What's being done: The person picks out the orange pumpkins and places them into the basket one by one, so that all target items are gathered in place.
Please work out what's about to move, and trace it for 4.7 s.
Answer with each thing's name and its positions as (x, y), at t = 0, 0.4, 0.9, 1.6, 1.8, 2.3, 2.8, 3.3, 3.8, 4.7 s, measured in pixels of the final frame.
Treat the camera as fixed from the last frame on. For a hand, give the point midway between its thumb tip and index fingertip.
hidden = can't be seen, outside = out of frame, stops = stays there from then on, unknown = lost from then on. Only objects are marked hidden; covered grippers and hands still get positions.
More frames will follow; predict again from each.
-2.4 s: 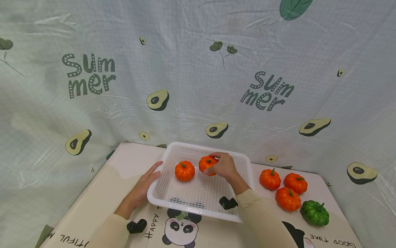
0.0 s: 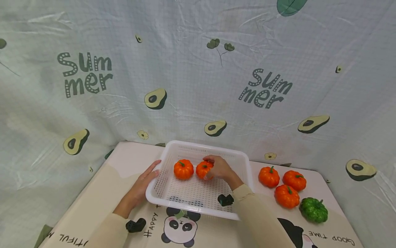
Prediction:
right hand: (201, 169) (201, 170) (207, 163) (235, 156) (243, 157) (266, 166) (283, 177) (288, 186) (281, 190) (279, 188)

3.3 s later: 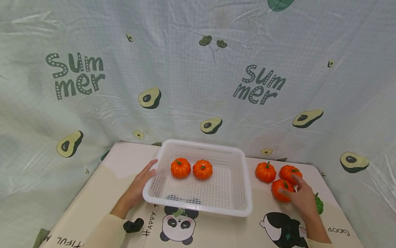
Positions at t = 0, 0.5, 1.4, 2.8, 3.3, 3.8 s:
small orange pumpkin: (282, 190) (282, 189) (280, 186) (269, 180) (262, 177) (256, 174)
right hand: (284, 181) (277, 186) (275, 183) (263, 177) (257, 174) (252, 171)

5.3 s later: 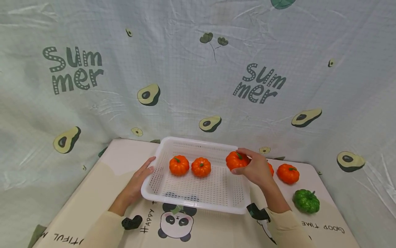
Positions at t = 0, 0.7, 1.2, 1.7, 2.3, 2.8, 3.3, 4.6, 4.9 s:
small orange pumpkin: (237, 161) (232, 159) (228, 159) (225, 160) (223, 162) (222, 162) (221, 164) stops
right hand: (232, 160) (226, 158) (222, 158) (220, 159) (218, 161) (217, 162) stops

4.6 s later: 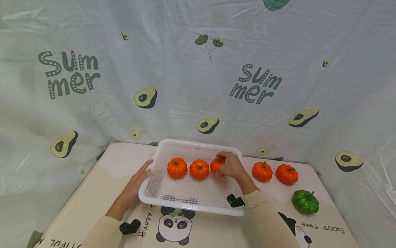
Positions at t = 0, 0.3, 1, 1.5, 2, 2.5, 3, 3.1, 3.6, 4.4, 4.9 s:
right hand: (214, 165) (213, 165) (213, 167) (211, 168) (212, 169) (213, 166) (215, 159) (218, 157) (234, 150) (261, 158) (261, 166)

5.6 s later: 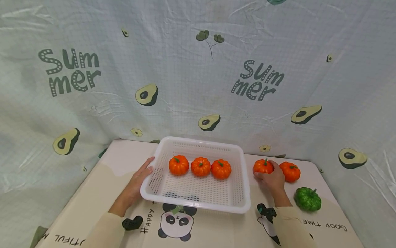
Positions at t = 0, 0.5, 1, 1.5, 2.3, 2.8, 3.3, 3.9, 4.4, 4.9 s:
small orange pumpkin: (263, 168) (262, 167) (262, 166) (259, 164) (254, 160) (248, 160) (240, 161) (230, 162) (221, 165) (214, 167)
right hand: (262, 167) (260, 166) (260, 164) (256, 162) (252, 158) (246, 158) (238, 159) (229, 160) (220, 163) (213, 166)

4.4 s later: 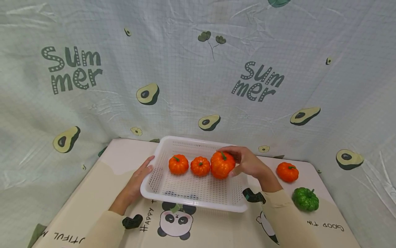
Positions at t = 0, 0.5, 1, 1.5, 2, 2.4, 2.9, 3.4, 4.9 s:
small orange pumpkin: (223, 164) (216, 166) (210, 168) (203, 171) (198, 173) (195, 173) (191, 174) (188, 177) (184, 181)
right hand: (220, 163) (213, 166) (206, 168) (199, 170) (195, 172) (191, 174) (187, 175) (186, 177) (182, 182)

